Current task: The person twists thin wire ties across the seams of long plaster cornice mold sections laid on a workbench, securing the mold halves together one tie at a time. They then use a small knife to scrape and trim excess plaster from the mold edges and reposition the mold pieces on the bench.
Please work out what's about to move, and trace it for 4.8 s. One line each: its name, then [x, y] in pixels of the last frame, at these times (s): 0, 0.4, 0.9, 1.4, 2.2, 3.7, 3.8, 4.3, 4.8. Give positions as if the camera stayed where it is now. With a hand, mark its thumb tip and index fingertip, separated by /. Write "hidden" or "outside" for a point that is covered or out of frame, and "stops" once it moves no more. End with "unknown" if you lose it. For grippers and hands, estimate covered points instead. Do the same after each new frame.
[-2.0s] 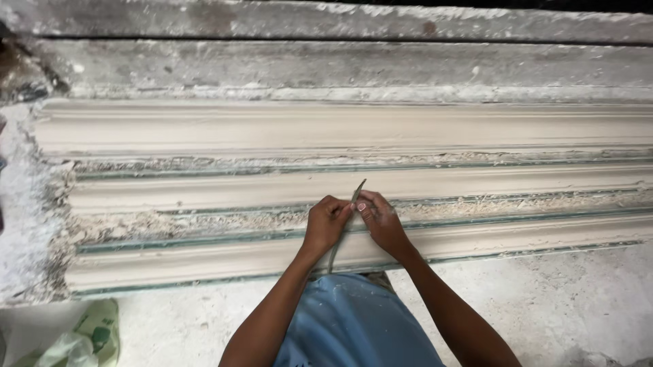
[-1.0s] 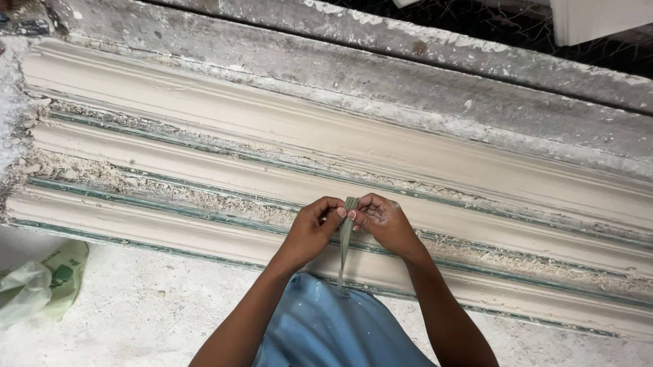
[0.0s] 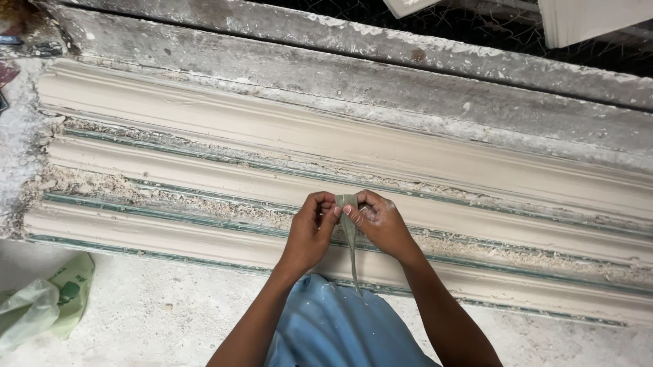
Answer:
green twine strip: [350, 228] [335, 232] [397, 228] [318, 211] [298, 219] [299, 201] [302, 200] [301, 192] [430, 196]
thin green twine strand: hidden hidden [309, 191] [265, 170] stops
left hand: [338, 210]/[335, 199] [324, 206]/[323, 201] [275, 166]/[280, 170] [305, 180]/[309, 169] [298, 190]/[298, 182] [292, 191]/[295, 184] [294, 194]/[297, 186] [294, 195]/[293, 188] [246, 156]/[250, 157]
right hand: [346, 210]/[346, 209] [329, 206]/[333, 206] [445, 233]/[445, 235] [335, 196]/[331, 194] [306, 193]/[310, 192] [308, 197]/[310, 194] [307, 197]/[310, 194] [304, 198]/[310, 197] [482, 197]/[486, 200]

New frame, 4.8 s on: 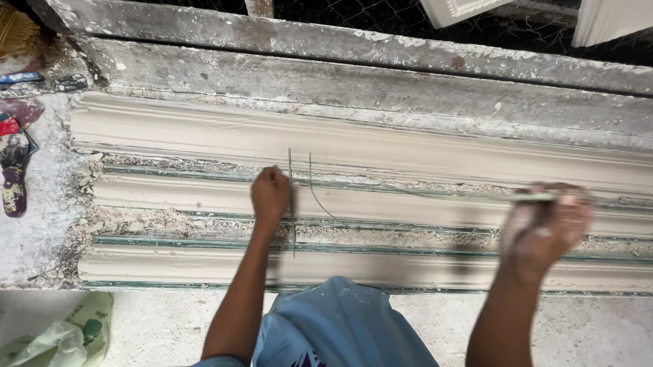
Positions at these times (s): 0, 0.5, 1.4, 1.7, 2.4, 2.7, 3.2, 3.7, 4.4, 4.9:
green twine strip: [490, 198] [382, 205] [392, 219] [402, 214] [390, 219] [419, 190] [414, 192] [415, 231] [392, 234] [414, 228]
curved green twine strand: [332, 178] [289, 188] stops
left hand: [282, 173]/[283, 173] [362, 216]/[360, 189] [393, 217]/[396, 224] [403, 214]/[408, 222] [382, 222]/[390, 212] [393, 206]/[394, 206] [404, 226]/[401, 222] [421, 260]/[425, 258] [384, 223]/[390, 227] [409, 232]/[409, 226]
right hand: [546, 194]/[550, 197] [401, 186]/[395, 189] [410, 200]/[404, 204] [406, 201]/[398, 203] [401, 215]/[391, 216] [405, 207]/[389, 196] [400, 204]/[390, 199] [412, 251]/[396, 245] [397, 235]/[398, 230] [412, 227]/[420, 227]

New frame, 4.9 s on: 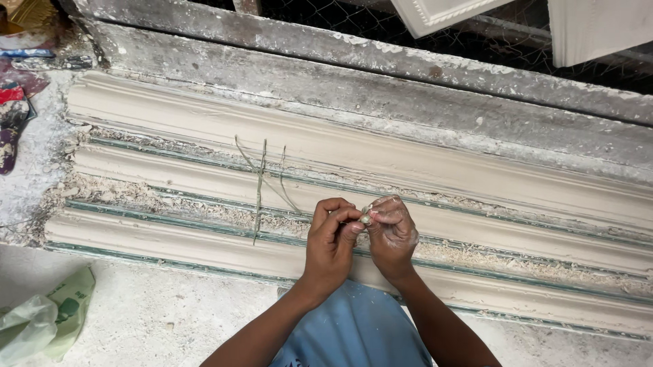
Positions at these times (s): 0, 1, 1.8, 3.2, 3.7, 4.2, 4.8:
green twine strip: [365, 219] [358, 209] [370, 205] [374, 208] [387, 231] [375, 208] [346, 213]
left hand: [358, 221]/[360, 217] [355, 209]/[354, 210] [358, 214]/[361, 210] [356, 222]/[370, 219] [369, 254]/[384, 256] [351, 208]/[365, 211] [345, 188]/[337, 191]
right hand: [365, 219]/[373, 219] [359, 210]/[361, 208] [380, 202]/[380, 198] [393, 212]/[395, 209] [395, 216]/[398, 209] [396, 217]/[402, 212] [359, 237]/[369, 232]

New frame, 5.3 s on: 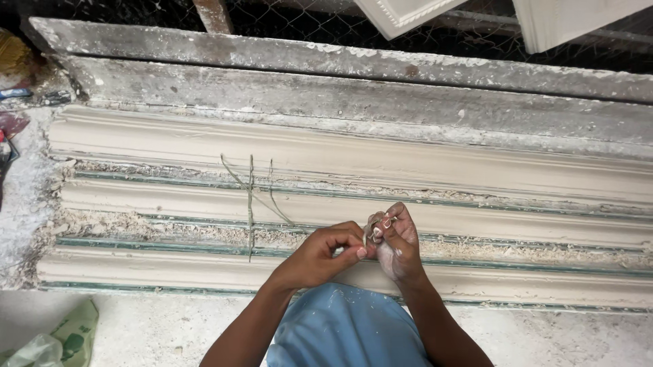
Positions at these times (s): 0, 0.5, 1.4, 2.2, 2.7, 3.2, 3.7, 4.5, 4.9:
green twine strip: [368, 230] [337, 215] [333, 198] stops
thin green twine strand: [271, 192] [271, 192] [271, 188] [378, 236] [372, 217] [364, 220] [332, 239] [346, 212] [318, 212]
left hand: [361, 253]/[363, 258] [330, 193]/[325, 188] [288, 203]/[287, 196] [354, 252]/[371, 247] [364, 231]/[371, 234] [360, 231]/[360, 226] [309, 240]/[327, 229] [326, 235]/[330, 230] [312, 246]/[318, 235]
right hand: [386, 226]/[389, 221] [350, 231]/[355, 230] [372, 219]/[371, 212] [391, 192]/[380, 194] [383, 204]/[368, 206] [371, 210]/[357, 212] [339, 249]/[333, 242] [341, 223]/[334, 217] [330, 227]/[329, 229]

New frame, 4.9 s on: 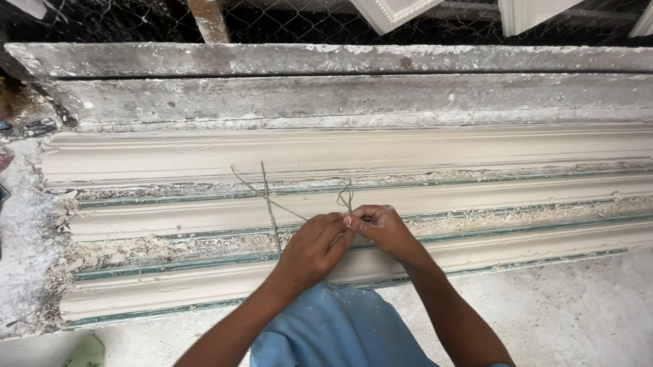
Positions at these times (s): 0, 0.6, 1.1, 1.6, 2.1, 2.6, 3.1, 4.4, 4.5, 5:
thin green twine strand: [349, 208] [370, 247] [349, 224] [350, 221] [354, 215] [348, 213] [350, 212] [353, 226] [353, 229] [344, 207]
left hand: [344, 242]/[349, 230] [362, 260]/[366, 261] [342, 233]/[348, 231] [344, 215]/[347, 216] [349, 219]/[352, 214] [340, 210]/[345, 213] [346, 210]/[347, 212] [345, 228]/[342, 242] [337, 228]/[335, 242] [328, 211]/[341, 207]
right hand: [349, 221]/[346, 224] [363, 261]/[361, 258] [347, 230]/[351, 225] [353, 221]/[360, 213] [356, 216]/[360, 214] [347, 217]/[346, 207] [354, 212]/[352, 210] [366, 220]/[366, 229] [373, 222]/[375, 234] [373, 205]/[367, 210]

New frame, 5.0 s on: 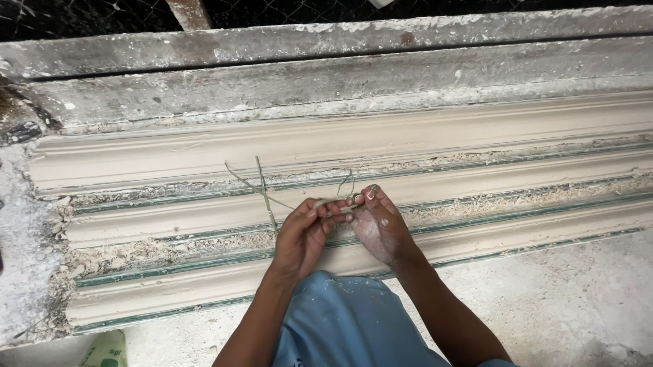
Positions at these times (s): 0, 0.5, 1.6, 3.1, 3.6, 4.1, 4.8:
thin green twine strand: [338, 203] [324, 212] [359, 221] [360, 225] [340, 217] [338, 219] [346, 193]
left hand: [320, 209]/[334, 204] [314, 194]/[323, 190] [354, 233]/[361, 240] [353, 235]/[357, 241] [326, 204]/[324, 199] [330, 206]/[327, 208] [318, 207]/[317, 206]
right hand: [369, 198]/[363, 203] [344, 227]/[349, 229] [374, 209]/[375, 210] [364, 212]/[368, 210] [356, 216]/[361, 216] [347, 216]/[351, 215] [355, 169]/[355, 168]

